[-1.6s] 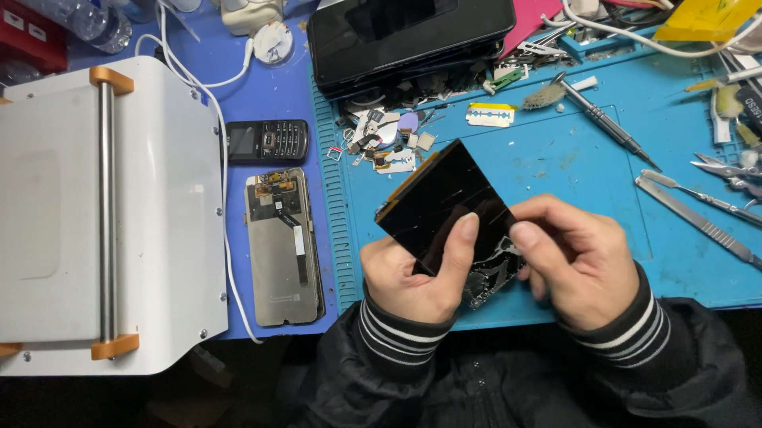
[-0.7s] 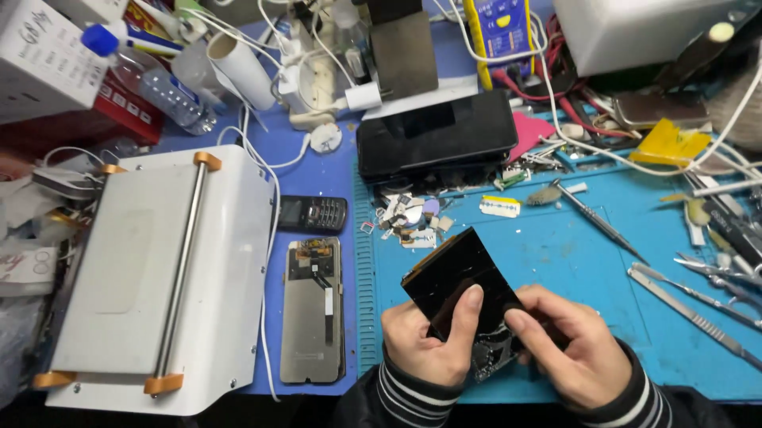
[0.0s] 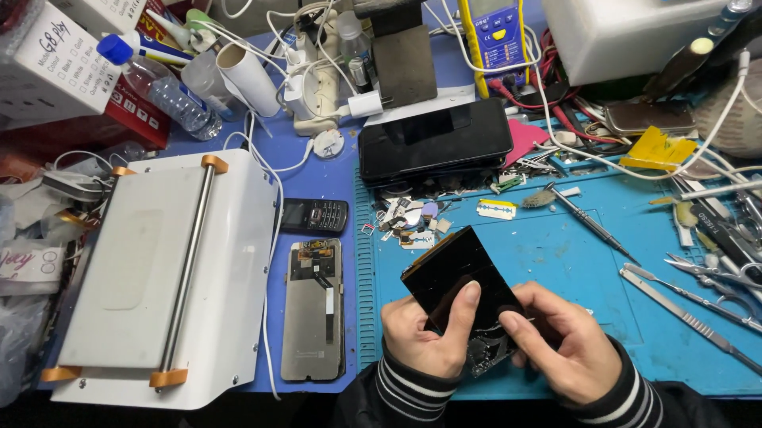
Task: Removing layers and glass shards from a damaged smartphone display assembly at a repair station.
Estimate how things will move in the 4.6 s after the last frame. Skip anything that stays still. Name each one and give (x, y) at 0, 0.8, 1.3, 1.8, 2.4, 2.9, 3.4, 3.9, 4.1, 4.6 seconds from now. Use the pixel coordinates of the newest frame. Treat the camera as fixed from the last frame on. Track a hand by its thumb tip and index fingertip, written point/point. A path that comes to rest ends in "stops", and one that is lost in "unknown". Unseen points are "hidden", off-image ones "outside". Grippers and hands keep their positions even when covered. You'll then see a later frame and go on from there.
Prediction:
cracked black smartphone display panel: (466, 298) (464, 299) (464, 299) (474, 302) (469, 301) (463, 293) (453, 278) (479, 306) (477, 310) (472, 301)
left hand: (471, 290)/(460, 322) (470, 290)/(459, 328) (471, 292)/(462, 324) (487, 306)/(482, 303) (481, 301)/(472, 316) (468, 287)/(458, 325) (459, 280)/(450, 320) (491, 308)/(471, 279) (496, 304)/(489, 278) (491, 305)/(485, 311)
right hand: (507, 321)/(499, 320) (513, 331)/(494, 312) (509, 332)/(496, 306) (509, 326)/(505, 330) (527, 323)/(501, 316) (518, 326)/(490, 295) (512, 311)/(514, 320) (550, 292)/(539, 290) (545, 297)/(537, 291) (537, 306)/(515, 318)

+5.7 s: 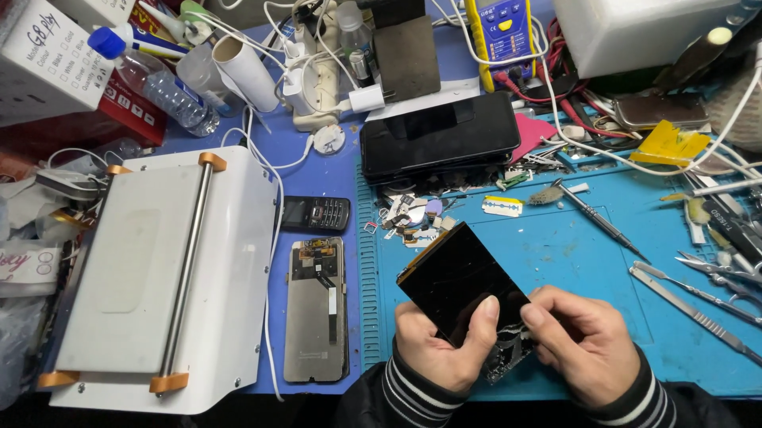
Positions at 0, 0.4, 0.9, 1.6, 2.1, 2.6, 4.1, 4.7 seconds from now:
cracked black smartphone display panel: (468, 297) (460, 289) (464, 293) (461, 289) (466, 292) (453, 284) (437, 275) (449, 278)
left hand: (488, 307)/(475, 340) (474, 294)/(460, 327) (480, 300)/(467, 332) (474, 296)/(462, 327) (482, 300)/(466, 331) (466, 288)/(454, 326) (452, 286)/(443, 322) (471, 292)/(460, 325)
right hand: (529, 313)/(525, 334) (529, 321)/(507, 311) (530, 310)/(525, 327) (520, 317)/(511, 319) (534, 311)/(525, 319) (528, 321)/(512, 300) (548, 295)/(552, 287) (522, 316)/(517, 321)

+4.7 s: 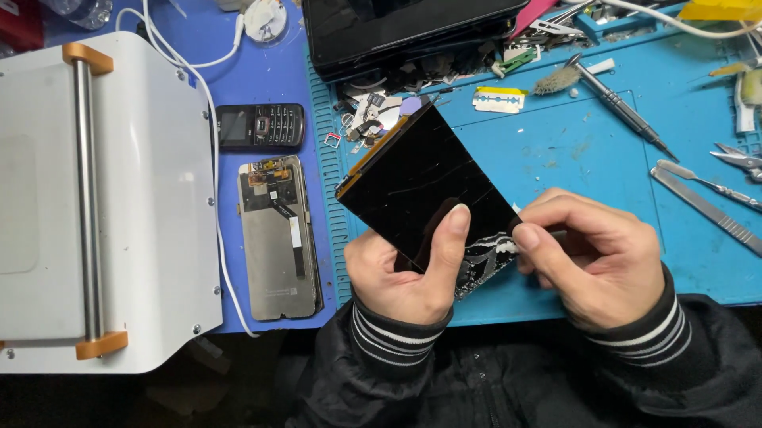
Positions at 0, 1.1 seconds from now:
right hand: (522, 235)/(515, 240) (530, 251)/(530, 258)

